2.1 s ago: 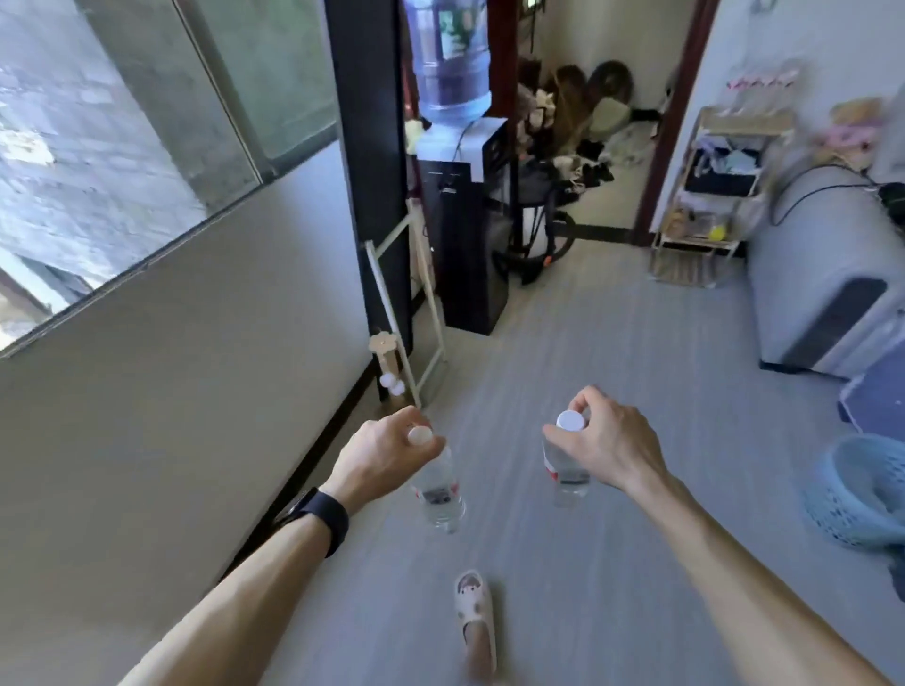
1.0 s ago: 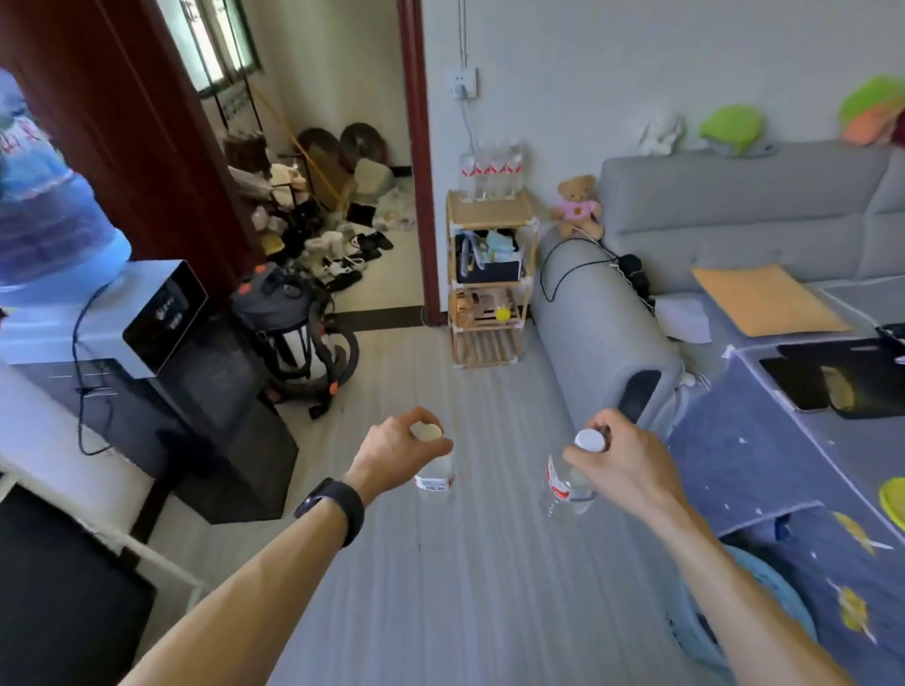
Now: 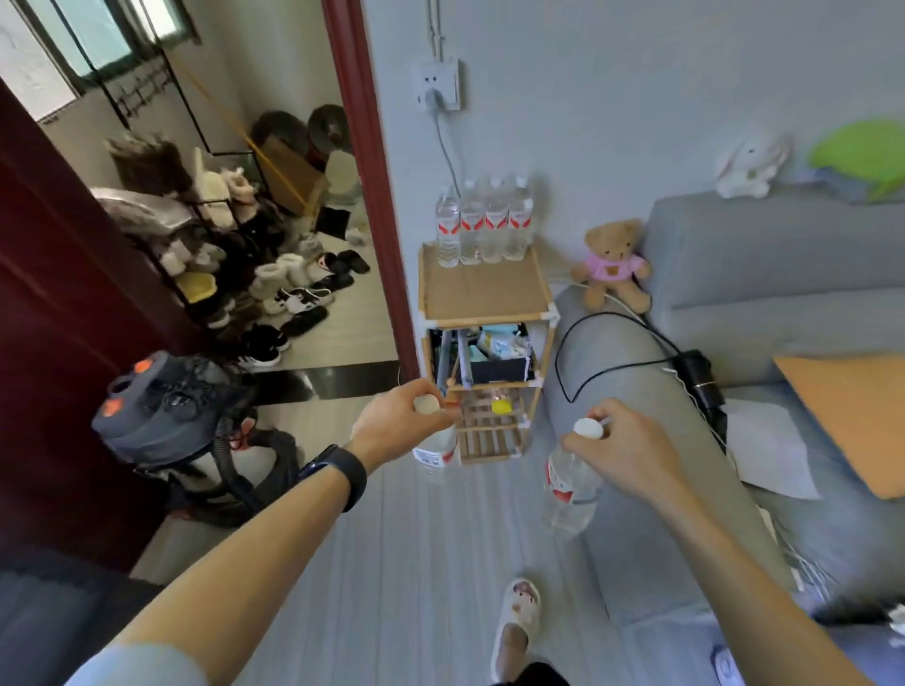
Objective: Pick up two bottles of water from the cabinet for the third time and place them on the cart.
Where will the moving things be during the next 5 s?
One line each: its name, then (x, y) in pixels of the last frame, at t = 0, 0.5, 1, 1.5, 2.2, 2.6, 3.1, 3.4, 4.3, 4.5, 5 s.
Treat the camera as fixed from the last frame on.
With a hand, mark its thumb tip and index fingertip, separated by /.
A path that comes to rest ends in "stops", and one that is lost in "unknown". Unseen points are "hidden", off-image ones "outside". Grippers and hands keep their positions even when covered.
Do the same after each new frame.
clear water bottle with white cap: (434, 441) (445, 282) (448, 221) (446, 214) (445, 214) (446, 235) stops
clear water bottle with white cap: (573, 482) (537, 278) (489, 219) (474, 212) (471, 209) (473, 226) stops
left hand: (459, 408)/(443, 407) (451, 252)/(443, 252) (456, 209)/(449, 202) (456, 200)/(450, 197) (461, 223)/(432, 214) (457, 244)/(441, 234) (462, 244)/(440, 230) (461, 245)/(443, 222) (459, 245)/(446, 235) (459, 244)/(444, 231) (453, 260)/(431, 240)
right hand: (563, 436)/(589, 433) (530, 250)/(550, 253) (488, 199)/(497, 198) (471, 197)/(477, 200) (466, 211)/(478, 205) (461, 235)/(467, 223) (466, 238)/(472, 231) (467, 241)/(472, 229) (464, 243)/(472, 231) (463, 243)/(472, 229) (480, 259)/(496, 251)

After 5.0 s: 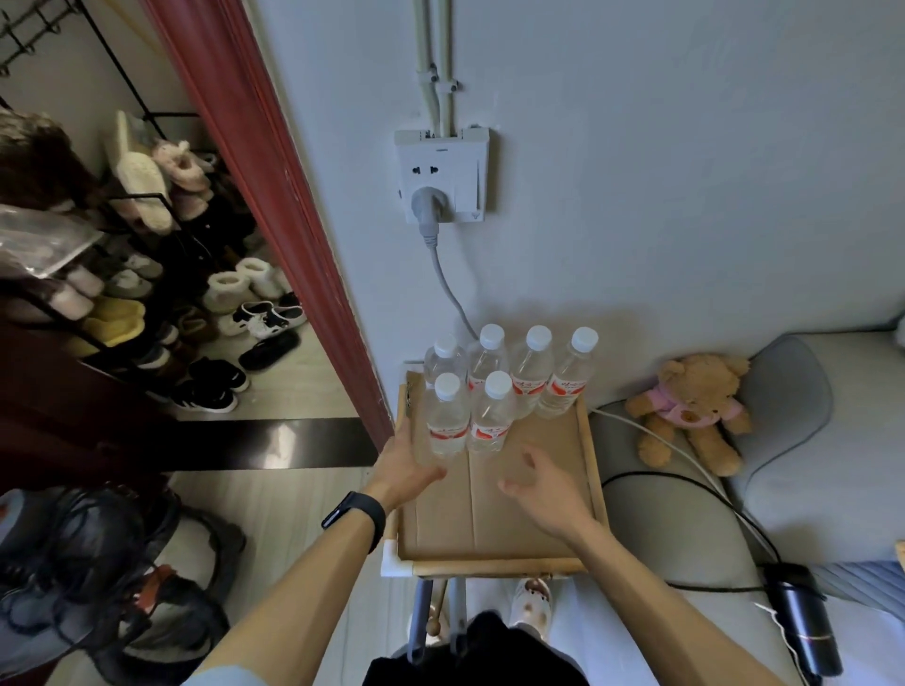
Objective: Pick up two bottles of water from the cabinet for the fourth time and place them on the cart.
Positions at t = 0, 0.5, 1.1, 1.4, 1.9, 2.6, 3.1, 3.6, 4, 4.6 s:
left hand: (450, 474)/(418, 409) (323, 651)/(291, 625) unknown
right hand: (499, 478)/(525, 439) (414, 600)/(400, 590) unknown

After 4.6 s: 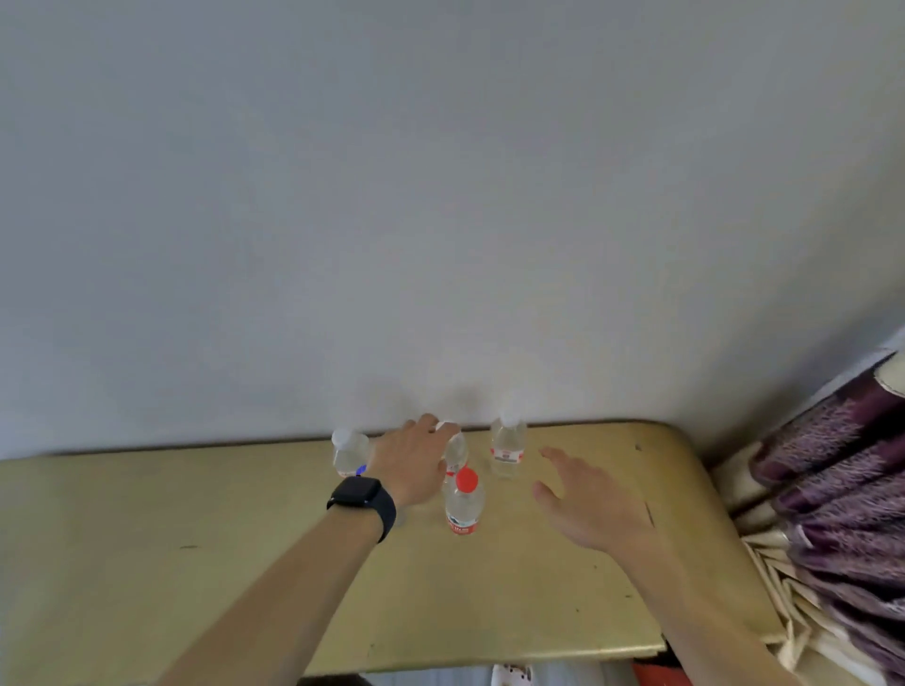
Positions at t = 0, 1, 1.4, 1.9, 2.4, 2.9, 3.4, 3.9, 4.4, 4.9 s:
clear water bottle with white cap: (452, 450) (498, 422) outside hidden hidden hidden hidden hidden hidden hidden
clear water bottle with white cap: (508, 443) (646, 508) outside hidden hidden hidden hidden hidden hidden hidden
left hand: (438, 454)/(457, 420) (524, 392)/(524, 380) outside unknown
right hand: (535, 478)/(541, 441) (652, 491)/(668, 489) outside unknown

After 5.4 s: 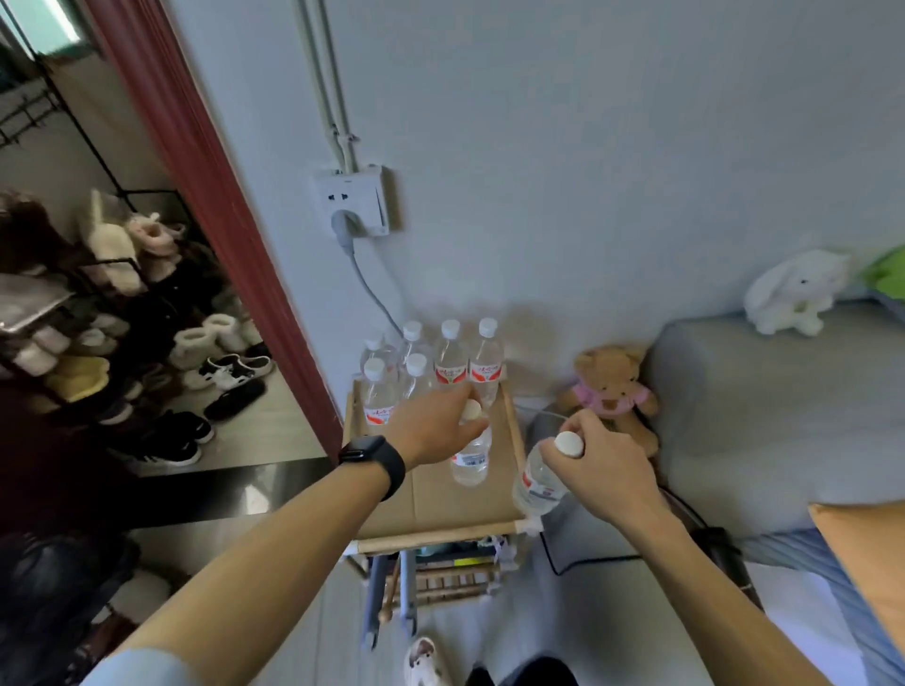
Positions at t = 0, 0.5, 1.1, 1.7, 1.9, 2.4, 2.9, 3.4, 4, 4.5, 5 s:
clear water bottle with white cap: (471, 448) (471, 405) (471, 403) (469, 396) (468, 396) (460, 399) stops
clear water bottle with white cap: (544, 478) (518, 417) (501, 405) (504, 403) (503, 406) (504, 406) (504, 405) (494, 397) stops
left hand: (487, 415)/(479, 402) (484, 373)/(474, 364) (476, 364)/(461, 354) (477, 360)/(461, 349) (474, 362)/(457, 350) (462, 364)/(454, 349) (471, 367)/(457, 354) (466, 367)/(453, 356) (465, 367)/(454, 357) (469, 364)/(464, 349) (470, 366)/(467, 341)
right hand: (550, 440)/(567, 442) (511, 375)/(528, 376) (494, 368)/(508, 357) (500, 371)/(511, 365) (495, 377)/(513, 367) (497, 379)/(514, 369) (500, 376)/(515, 370) (491, 377)/(489, 361) (495, 371)/(489, 357) (491, 373)/(493, 360) (491, 385)/(496, 362)

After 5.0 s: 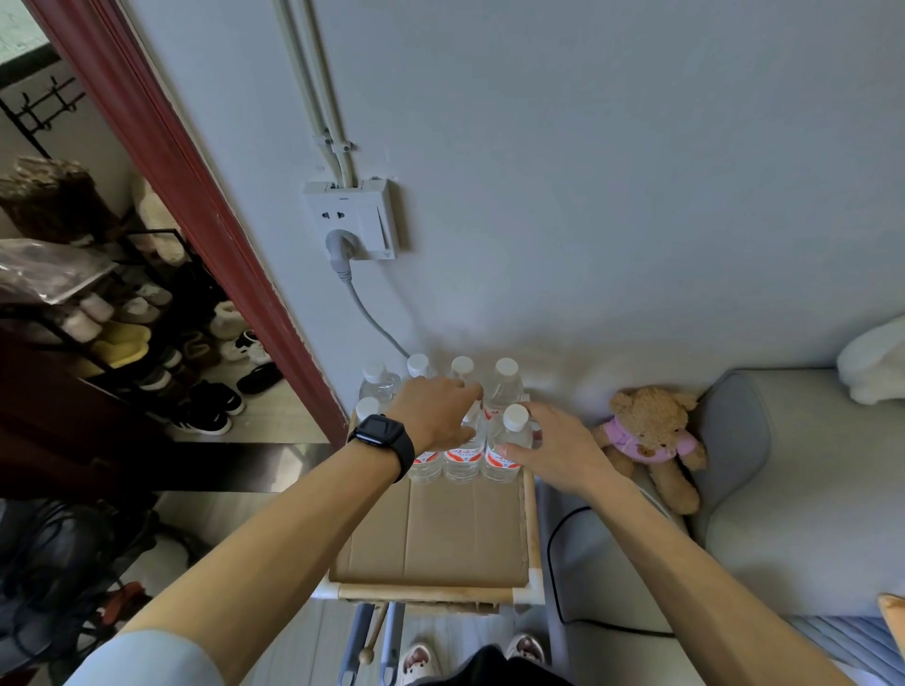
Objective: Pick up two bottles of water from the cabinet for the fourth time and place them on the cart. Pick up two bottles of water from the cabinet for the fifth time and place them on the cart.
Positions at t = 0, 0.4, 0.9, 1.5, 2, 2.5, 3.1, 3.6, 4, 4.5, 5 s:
left hand: (476, 419)/(478, 385) (468, 412)/(471, 389) (470, 414)/(475, 387) (463, 416)/(470, 380) (366, 397)/(358, 363) outside unknown
right hand: (498, 445)/(509, 413) (502, 437)/(509, 411) (505, 436)/(512, 410) (510, 447)/(520, 402) (489, 422)/(493, 380) outside unknown

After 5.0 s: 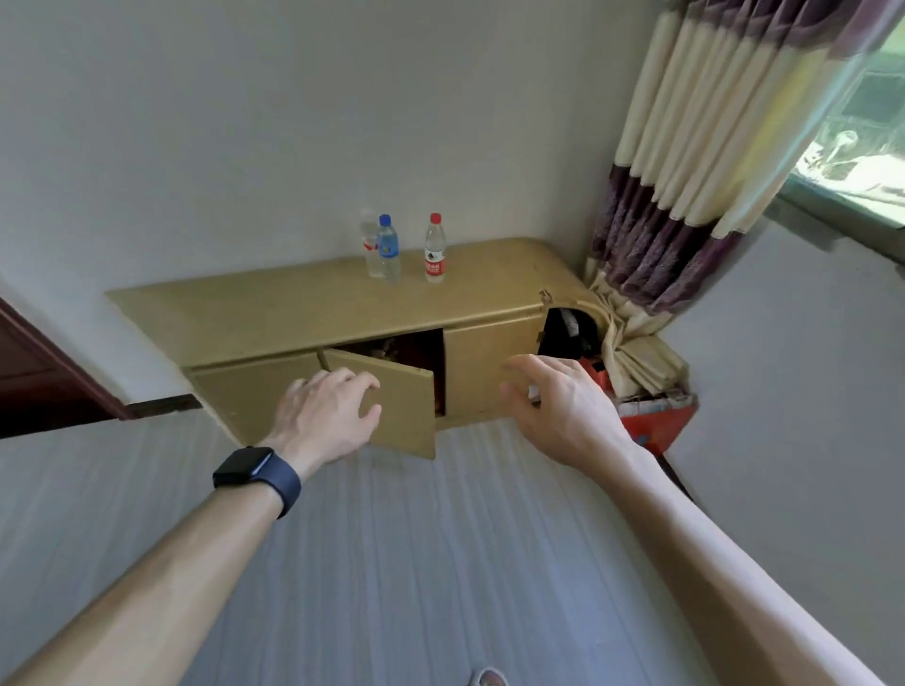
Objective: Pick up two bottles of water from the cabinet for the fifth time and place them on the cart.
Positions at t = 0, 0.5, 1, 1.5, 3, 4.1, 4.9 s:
clear water bottle with white cap: (372, 246) (372, 246) (372, 246) (373, 243) (479, 417) outside hidden
water bottle with red cap and red label: (434, 249) (434, 249) (434, 249) (431, 251) (464, 514) hidden hidden
left hand: (380, 402)/(376, 381) (349, 268)/(351, 260) (359, 222)/(361, 208) (368, 208)/(374, 206) (480, 381)/(487, 371) unknown
right hand: (512, 385)/(507, 364) (430, 249)/(432, 240) (424, 216)/(436, 207) (425, 216)/(434, 222) (468, 452)/(466, 479) unknown

